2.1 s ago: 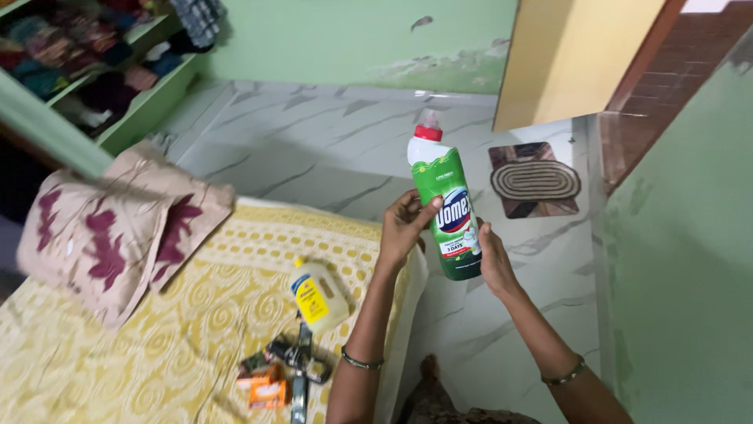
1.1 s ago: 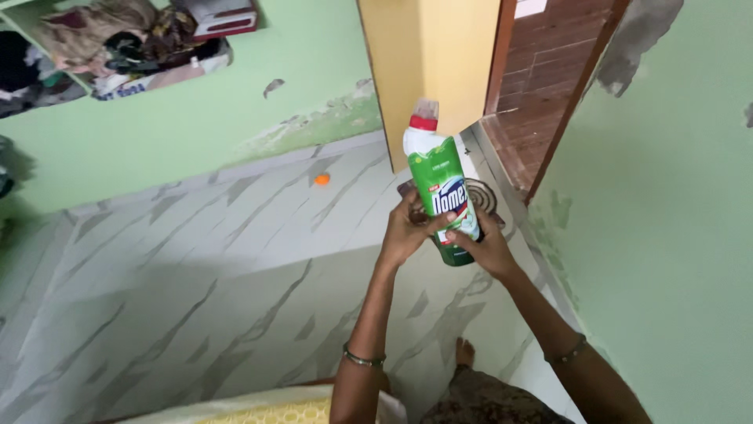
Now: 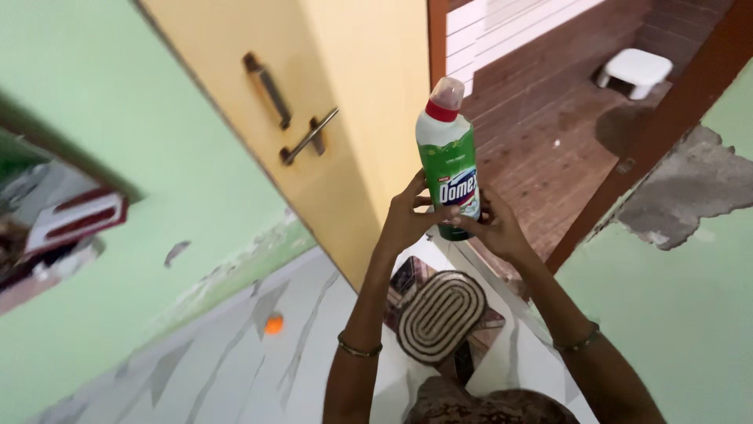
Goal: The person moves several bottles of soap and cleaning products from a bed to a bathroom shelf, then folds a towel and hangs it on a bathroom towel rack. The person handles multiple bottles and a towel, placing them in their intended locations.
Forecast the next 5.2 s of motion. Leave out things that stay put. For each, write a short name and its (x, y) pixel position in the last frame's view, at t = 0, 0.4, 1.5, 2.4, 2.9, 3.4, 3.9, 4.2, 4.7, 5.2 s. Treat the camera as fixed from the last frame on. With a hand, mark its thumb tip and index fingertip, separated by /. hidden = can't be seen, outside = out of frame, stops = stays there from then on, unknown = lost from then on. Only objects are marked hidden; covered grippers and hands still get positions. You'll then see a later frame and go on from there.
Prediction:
green Domex bottle: (449, 163) (482, 109) outside outside outside outside outside outside outside outside
left hand: (455, 211)/(437, 166) (476, 136)/(471, 106) outside outside outside outside outside outside outside outside
right hand: (455, 220)/(462, 187) (476, 152)/(490, 124) outside outside outside outside outside outside outside outside

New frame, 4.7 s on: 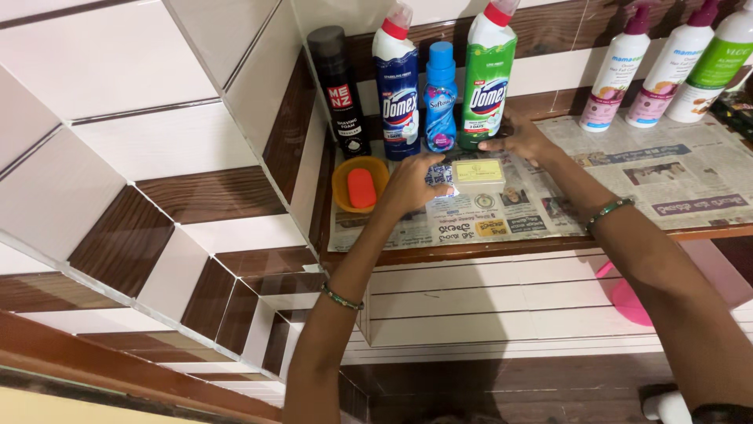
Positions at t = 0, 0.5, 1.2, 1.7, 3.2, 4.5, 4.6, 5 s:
left hand: (451, 193)/(440, 156) (466, 190)/(449, 137) (467, 176)/(451, 129) (468, 174)/(452, 125) (338, 245)/(289, 200) outside outside outside
right hand: (482, 149)/(484, 112) (482, 148)/(486, 115) (480, 149)/(479, 116) (522, 134)/(556, 78) (327, 224)/(340, 154) outside outside outside

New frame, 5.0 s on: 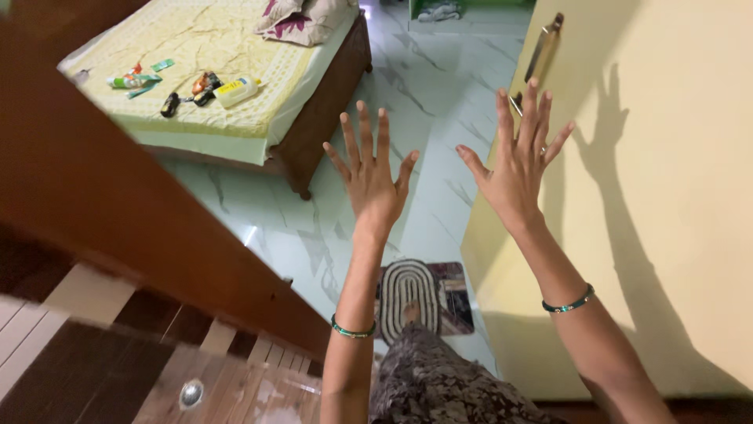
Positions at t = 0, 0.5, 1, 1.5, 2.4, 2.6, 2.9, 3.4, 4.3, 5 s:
left hand: (415, 153)/(381, 112) (372, 60)/(348, 31) (339, 46)/(314, 22) (321, 52)/(295, 35) (300, 39)/(278, 20) (335, 17)/outside outside outside outside outside
right hand: (455, 150)/(503, 93) (397, 68)/(422, 26) (356, 52)/(368, 11) (335, 46)/(341, 7) (317, 34)/(323, 1) (352, 13)/outside outside outside outside outside

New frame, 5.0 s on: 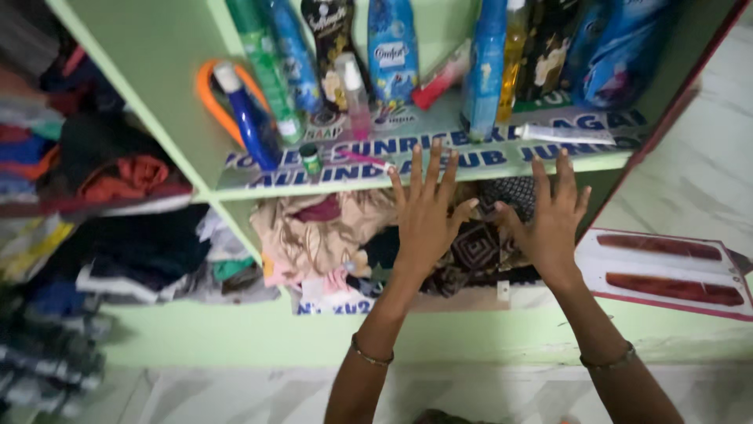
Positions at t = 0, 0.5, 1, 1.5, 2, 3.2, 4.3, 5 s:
light blue spray can: (485, 68) (485, 68) (485, 68) (484, 65) (417, 72) (395, 74) stops
left hand: (476, 200)/(453, 152) (423, 176)/(406, 128) (429, 185)/(413, 134) (429, 198)/(413, 147) (403, 195)/(384, 147) (396, 203)/(374, 153) (397, 195)/(380, 147) (383, 192)/(367, 146)
right hand: (497, 204)/(536, 157) (441, 189)/(476, 147) (469, 163)/(501, 127) (461, 129)/(499, 99) (406, 131)/(439, 104) (493, 89)/(542, 57) (450, 90)/(476, 58) (495, 84)/(543, 58)

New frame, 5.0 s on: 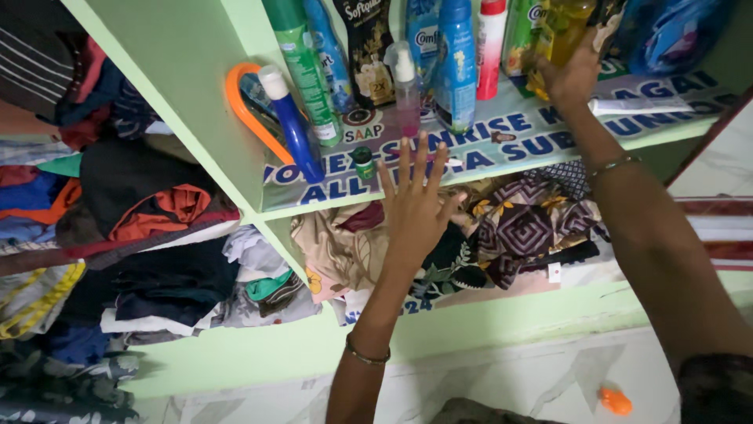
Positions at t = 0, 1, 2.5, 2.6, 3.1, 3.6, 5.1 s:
yellow Giffy dish soap bottle: (561, 35) outside hidden hidden hidden hidden hidden
left hand: (465, 192)/(444, 144) outside unknown
right hand: (539, 60)/(594, 26) outside unknown

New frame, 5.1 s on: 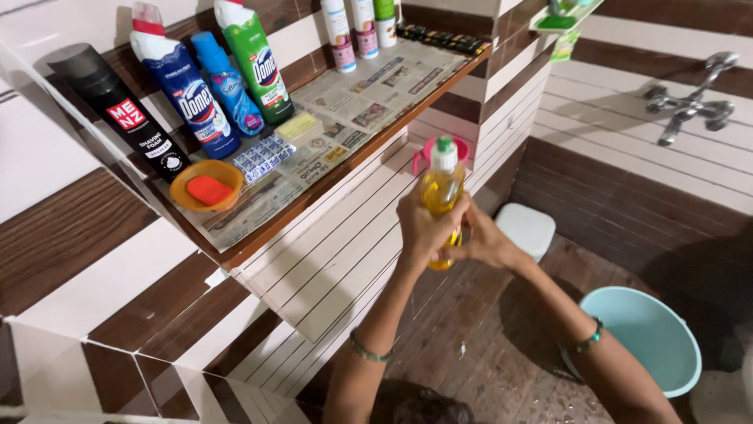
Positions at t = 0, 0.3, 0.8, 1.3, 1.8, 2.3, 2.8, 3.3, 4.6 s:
yellow Giffy dish soap bottle: (442, 203) (442, 139) (456, 20) (437, 17) (432, 19) (418, 11) (414, 9) (417, 4) (406, 6)
left hand: (464, 197)/(451, 182) (458, 121)/(459, 109) (401, 92)/(380, 83) (406, 111)/(377, 99) (405, 113)/(380, 102) stops
right hand: (437, 259)/(442, 191) (441, 178)/(438, 143) (436, 39)/(468, 11) (425, 30)/(448, 3) (433, 50)/(430, 13) (419, 36)/outside (401, 31)/outside (412, 36)/outside (410, 44)/(422, 35)

